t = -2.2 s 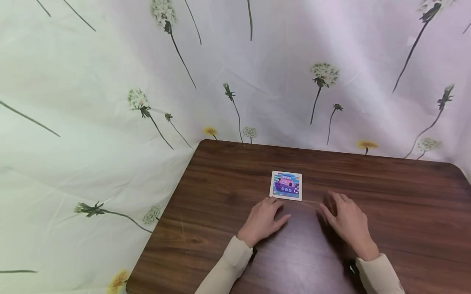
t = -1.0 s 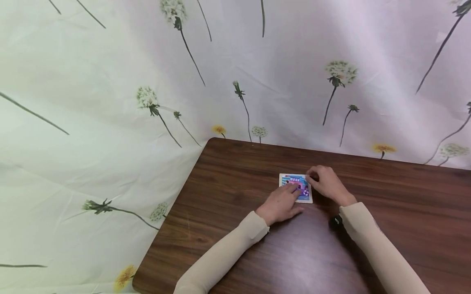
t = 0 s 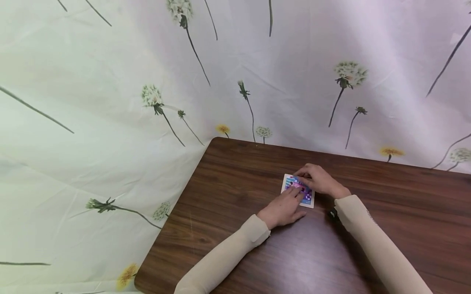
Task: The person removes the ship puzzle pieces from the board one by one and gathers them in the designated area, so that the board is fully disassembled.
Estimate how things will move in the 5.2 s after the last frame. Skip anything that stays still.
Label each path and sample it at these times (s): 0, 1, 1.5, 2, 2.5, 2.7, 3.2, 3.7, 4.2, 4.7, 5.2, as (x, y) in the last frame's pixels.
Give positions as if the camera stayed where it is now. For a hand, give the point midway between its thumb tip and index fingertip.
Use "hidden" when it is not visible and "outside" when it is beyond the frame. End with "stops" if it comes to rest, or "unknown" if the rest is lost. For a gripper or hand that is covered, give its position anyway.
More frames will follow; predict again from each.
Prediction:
blue and white striped corner puzzle piece: (290, 180) (290, 180) (292, 179) (303, 174) (320, 178) (323, 179) (329, 182) (330, 184) (329, 184) (328, 185) hidden
right hand: (287, 177) (286, 178) (288, 177) (298, 171) (312, 174) (315, 177) (320, 181) (320, 182) (321, 182) (317, 179) (306, 176)

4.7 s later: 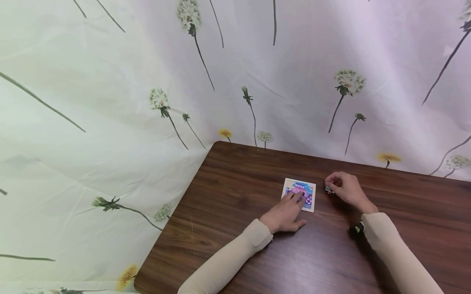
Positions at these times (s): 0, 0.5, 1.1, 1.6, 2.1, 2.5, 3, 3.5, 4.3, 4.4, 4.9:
blue puzzle piece with ship cabin windows: (300, 186) (300, 186) (300, 186) (300, 186) (299, 185) (299, 185) (299, 186) (299, 185) (309, 184) (311, 184) (321, 184)
right hand: (317, 183) (307, 180) (298, 179) (294, 182) (294, 184) (294, 184) (294, 185) (295, 185) (303, 182) (305, 181) (314, 181)

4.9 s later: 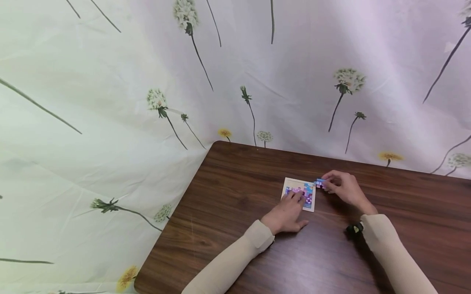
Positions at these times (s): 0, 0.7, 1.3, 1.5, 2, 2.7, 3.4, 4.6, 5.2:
blue puzzle piece with ship cabin windows: (321, 184) (335, 186) (343, 189) (345, 189) stops
right hand: (314, 181) (327, 184) (336, 186) (337, 186) (338, 188) (337, 189) (332, 183) (299, 184) (296, 190)

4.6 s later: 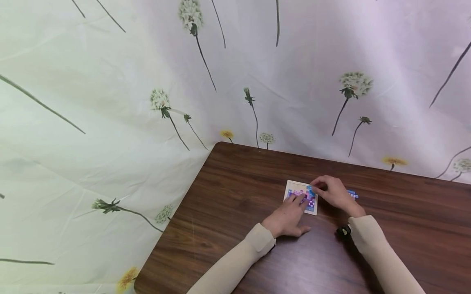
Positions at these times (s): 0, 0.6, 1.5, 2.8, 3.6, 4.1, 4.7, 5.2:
light blue sky corner puzzle piece: (311, 190) (312, 192) (310, 192) (324, 191) (356, 195) (368, 199) stops
right hand: (302, 187) (298, 193) (298, 194) (314, 189) (345, 190) (357, 193) (354, 197) (355, 196)

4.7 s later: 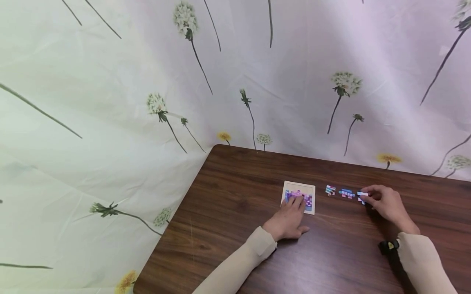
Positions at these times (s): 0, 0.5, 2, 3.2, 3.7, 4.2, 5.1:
right hand: (351, 195) (351, 193) (304, 181) (287, 187) (284, 191) stops

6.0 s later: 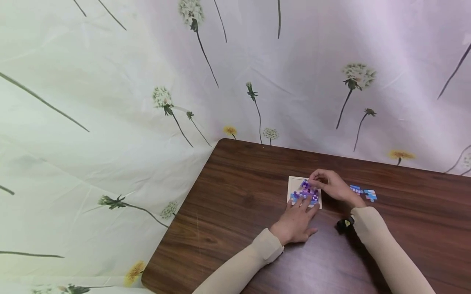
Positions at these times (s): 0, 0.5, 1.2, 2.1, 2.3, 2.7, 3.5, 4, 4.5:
purple and blue ship bow puzzle piece: (307, 185) (326, 187) (335, 197) (336, 199) (336, 199) (335, 200) (335, 200) (335, 200) hidden
right hand: (300, 181) (316, 183) (325, 195) (325, 196) (324, 195) (315, 184) (300, 179) (297, 182) (295, 185)

